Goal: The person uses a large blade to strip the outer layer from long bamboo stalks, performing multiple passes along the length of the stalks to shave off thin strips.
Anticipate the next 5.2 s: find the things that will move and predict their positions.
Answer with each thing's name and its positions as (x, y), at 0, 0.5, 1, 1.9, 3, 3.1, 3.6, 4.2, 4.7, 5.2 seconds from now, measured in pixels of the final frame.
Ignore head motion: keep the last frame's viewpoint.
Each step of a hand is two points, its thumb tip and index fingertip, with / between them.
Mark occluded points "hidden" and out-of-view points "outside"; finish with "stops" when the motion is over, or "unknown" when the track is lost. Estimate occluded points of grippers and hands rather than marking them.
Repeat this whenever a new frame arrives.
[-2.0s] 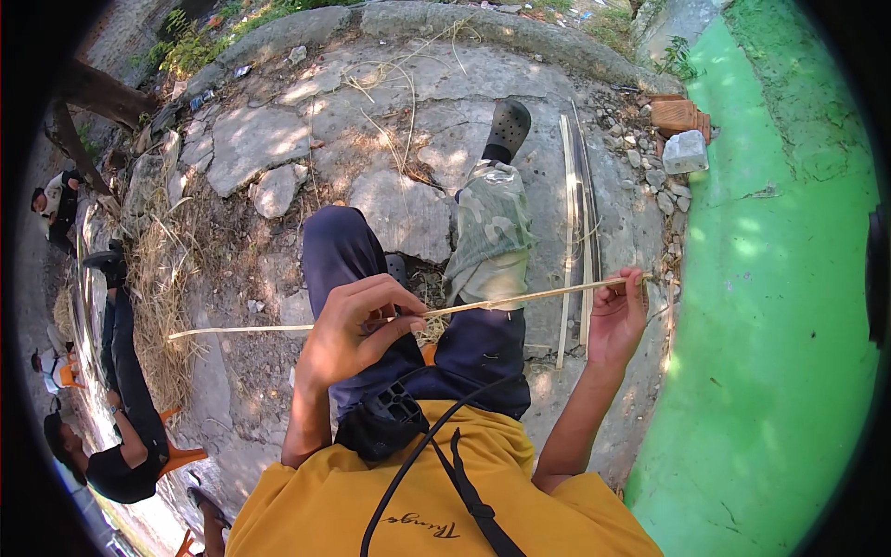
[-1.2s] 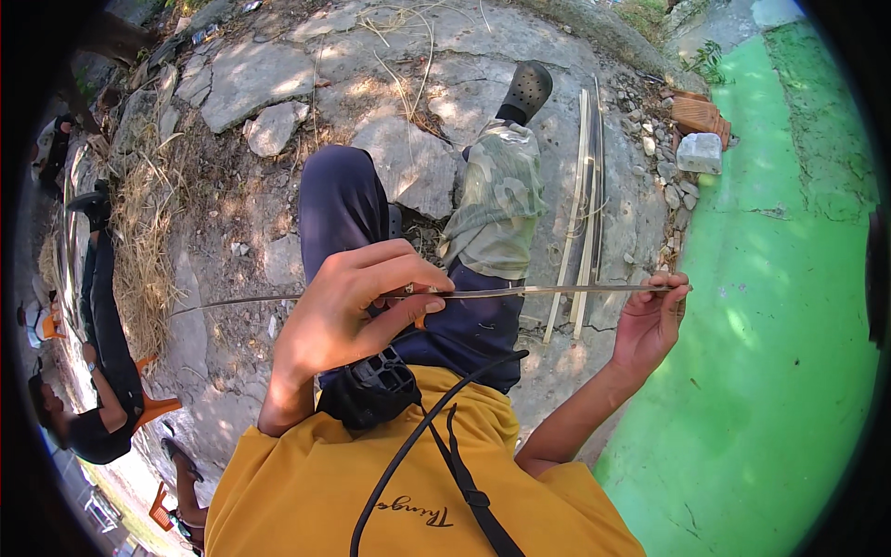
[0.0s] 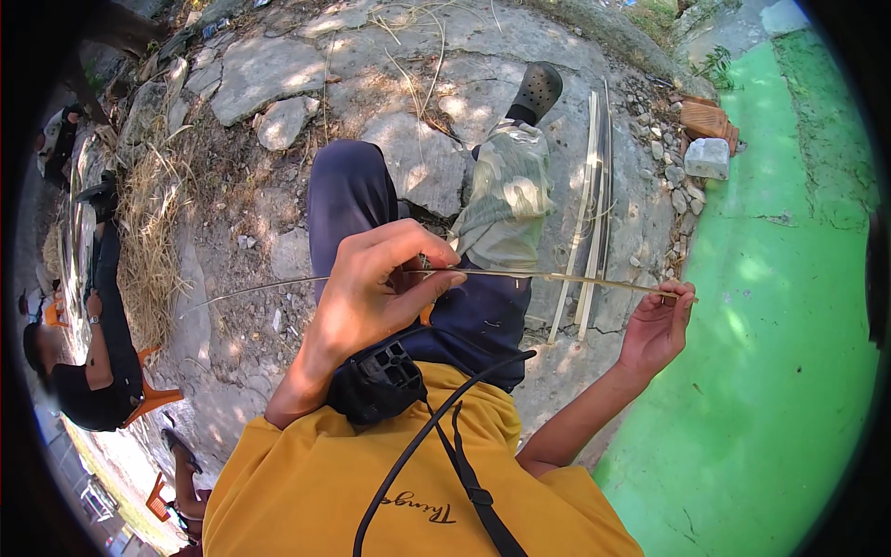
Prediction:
thin bamboo strip: (445, 270) (432, 271) (414, 220) (465, 227) (490, 216) (496, 220) (494, 221) (474, 225) (481, 222) (463, 232)
large dark machete: hidden hidden hidden (524, 256) (564, 286) (592, 271) (479, 173) (476, 178) (479, 167) (486, 163)
left hand: (450, 269)/(447, 256) (426, 277)/(422, 264) (382, 222)/(368, 218) (458, 231)/(451, 231) (491, 219)/(484, 228) (497, 219)/(487, 230) (494, 221)/(484, 233) (470, 229)/(461, 239) (476, 225)/(471, 228) (460, 233)/(452, 237)
right hand: (691, 293)/(682, 286) (713, 303)/(704, 295) (714, 316)/(707, 309) (559, 263)/(566, 252) (564, 303)/(546, 318) (585, 301)/(562, 311) (520, 233)/(534, 243) (506, 229)/(526, 247) stops

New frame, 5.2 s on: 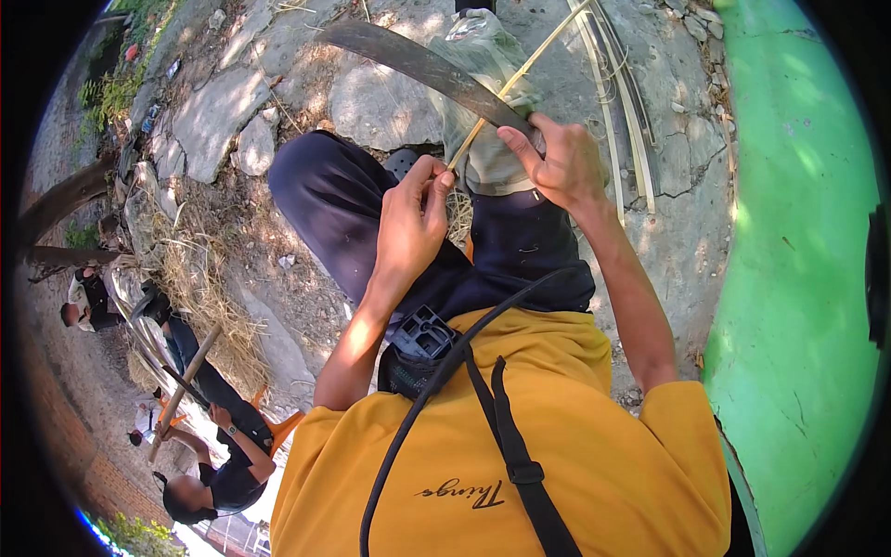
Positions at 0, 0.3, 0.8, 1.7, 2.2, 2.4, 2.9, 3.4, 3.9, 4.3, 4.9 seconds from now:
thin bamboo strip: (451, 167) (463, 146) (457, 151) (457, 154) (442, 182) (456, 151) (459, 150) (455, 155) (446, 168) (431, 189) (450, 165)
large dark machete: (443, 78) (441, 80) (438, 85) (442, 107) (453, 84) (440, 107) (445, 105) (446, 93) (442, 97) (445, 76) (446, 97)
left hand: (447, 171)/(443, 178) (459, 152)/(456, 157) (454, 154)/(453, 163) (452, 160)/(449, 168) (439, 178)/(437, 186) (457, 152)/(452, 158) (455, 153)/(452, 160) (450, 159)/(447, 164) (446, 165)/(442, 167) (428, 189)/(422, 192) (478, 135)/(487, 169)

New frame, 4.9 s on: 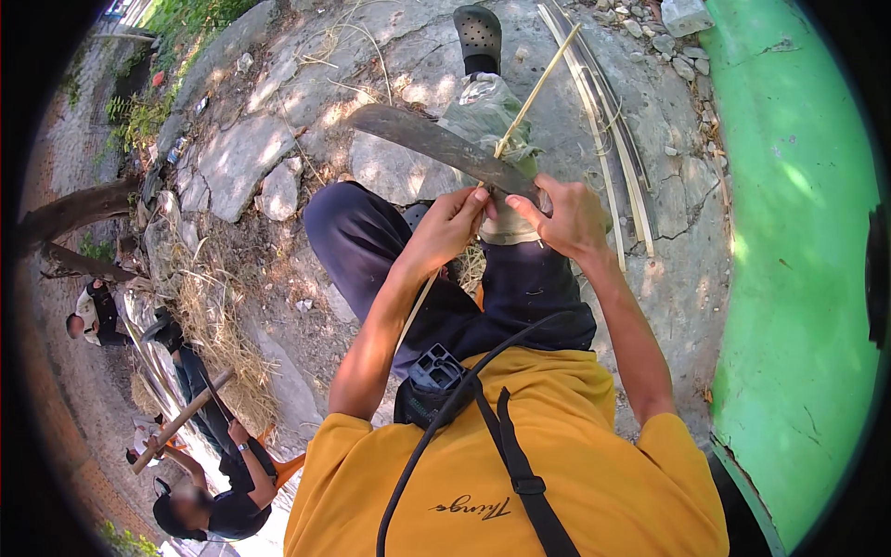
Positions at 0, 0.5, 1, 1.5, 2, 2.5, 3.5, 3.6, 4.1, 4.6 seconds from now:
thin bamboo strip: (462, 216) (473, 196) (481, 183) (464, 210) (477, 193) (456, 235) (454, 247) (462, 238) (453, 251) (446, 263)
large dark machete: (459, 155) (470, 137) (469, 140) (476, 137) (466, 152) (476, 130) (468, 142) (463, 156) (466, 143) (472, 145)
left hand: (486, 189)/(495, 219) (494, 164)/(496, 195) (502, 161)/(506, 188) (475, 205)/(479, 234) (494, 184)/(484, 216) (467, 230)/(454, 264) (468, 243)/(454, 275) (472, 237)/(458, 267) (469, 249)/(456, 278) (456, 262)/(447, 293)
right hand: (508, 196)/(540, 193) (511, 176)/(548, 183) (519, 184)/(550, 193) (520, 183)/(548, 192) (510, 189)/(544, 192) (518, 178)/(547, 190) (512, 186)/(547, 192) stops

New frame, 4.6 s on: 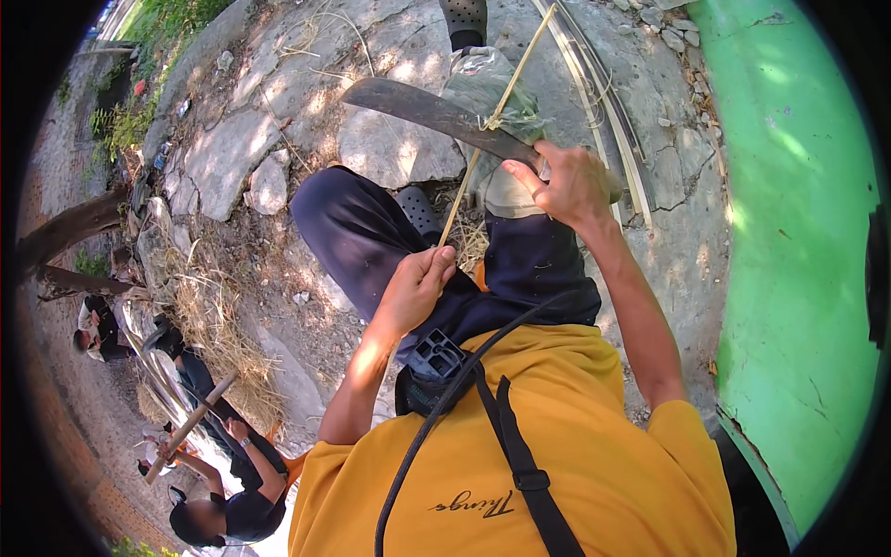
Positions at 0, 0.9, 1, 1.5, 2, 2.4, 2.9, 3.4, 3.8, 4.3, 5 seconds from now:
thin bamboo strip: (440, 246) (472, 218) (473, 220) (476, 218) (479, 220) (478, 215) (479, 216) (474, 202) (471, 198) (435, 203) (320, 168)
large dark machete: (459, 124) (469, 123) (468, 125) (473, 118) (488, 96) (494, 86) (496, 92) (495, 98) (486, 101) (501, 78) (400, 108)
left hand: (450, 244)/(443, 277) (502, 157)/(506, 189) (509, 158)/(509, 188) (511, 161)/(504, 189) (515, 162)/(511, 188) (515, 153)/(509, 180) (516, 160)/(510, 186) (510, 150)/(508, 174) (502, 148)/(503, 170) (492, 131)/(488, 147) (341, 59)/(345, 60)
right hand: (508, 165)/(539, 161) (516, 164)/(553, 165) (518, 167)/(554, 165) (518, 162)/(549, 163) (526, 148)/(553, 150) (528, 139)/(553, 145) (533, 144)/(560, 150) (539, 154)/(567, 155) (537, 157)/(563, 156) (549, 129)/(575, 137) (408, 131)/(412, 151)

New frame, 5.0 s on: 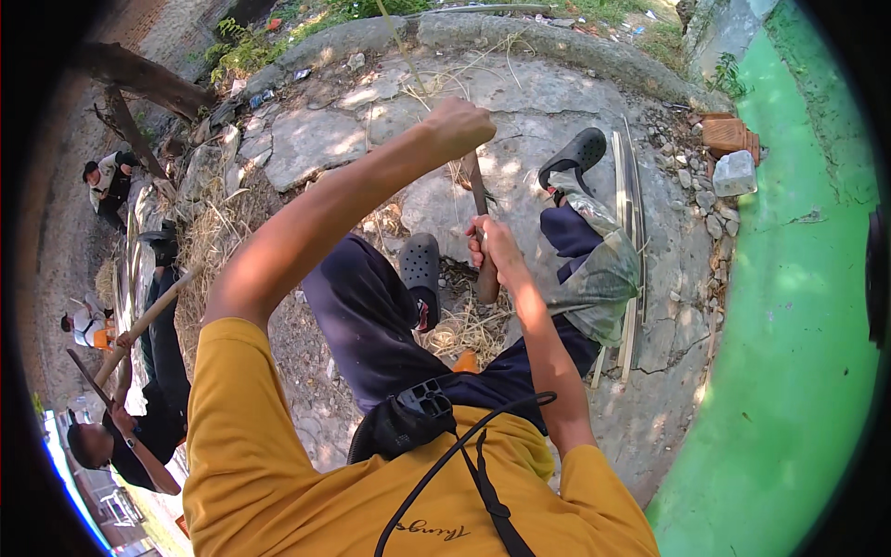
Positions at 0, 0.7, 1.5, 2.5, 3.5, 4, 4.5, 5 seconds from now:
thin bamboo strip: (397, 204) (342, 147) (357, 146) (352, 156) (357, 162) (352, 163) (355, 159) (361, 162)
large dark machete: (479, 195) (448, 215) (454, 221) (448, 213) (458, 224) (443, 215) (452, 221) (457, 228)
left hand: (461, 133)/(463, 136) (434, 194)/(436, 194) (457, 194)/(448, 192) (442, 195)/(436, 195) (440, 196)/(438, 197) (437, 193)/(428, 197) (436, 193)/(435, 197) (446, 199)/(440, 197)
right hand: (476, 216)/(470, 232) (450, 250)/(450, 262) (456, 248)/(459, 255) (446, 248)/(446, 255) (448, 252)/(442, 263) (432, 249)/(431, 258) (447, 254)/(451, 260) (450, 254)/(447, 265)

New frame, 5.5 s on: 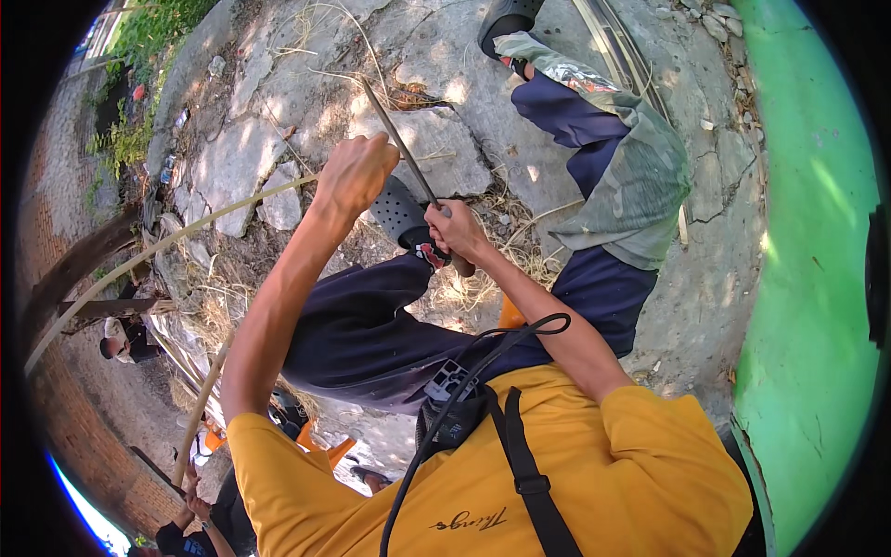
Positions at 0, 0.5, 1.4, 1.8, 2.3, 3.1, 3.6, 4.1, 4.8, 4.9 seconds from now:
thin bamboo strip: (262, 195) (263, 198) (258, 197) (259, 198) (260, 205) (291, 235) (299, 278) stops
large dark machete: (411, 163) (414, 169) (422, 162) (422, 166) (405, 166) (411, 168) (389, 173) (378, 170) (402, 159) (392, 159)
left hand: (384, 153)/(375, 166) (377, 159)/(373, 162) (369, 160)/(370, 163) (371, 160)/(373, 160) (379, 152)/(371, 148) (371, 183)/(358, 187) (380, 196)/(383, 205) (384, 193)/(384, 204) (393, 182)/(394, 190) (384, 183)/(385, 191)
right hand: (427, 208)/(434, 222) (427, 203)/(435, 216) (429, 198)/(435, 208) (428, 203)/(429, 215) (422, 215)/(428, 221) (438, 219)/(447, 218) (421, 219)/(428, 218) (410, 215)/(418, 211) (426, 200)/(433, 197) (418, 202)/(427, 198)

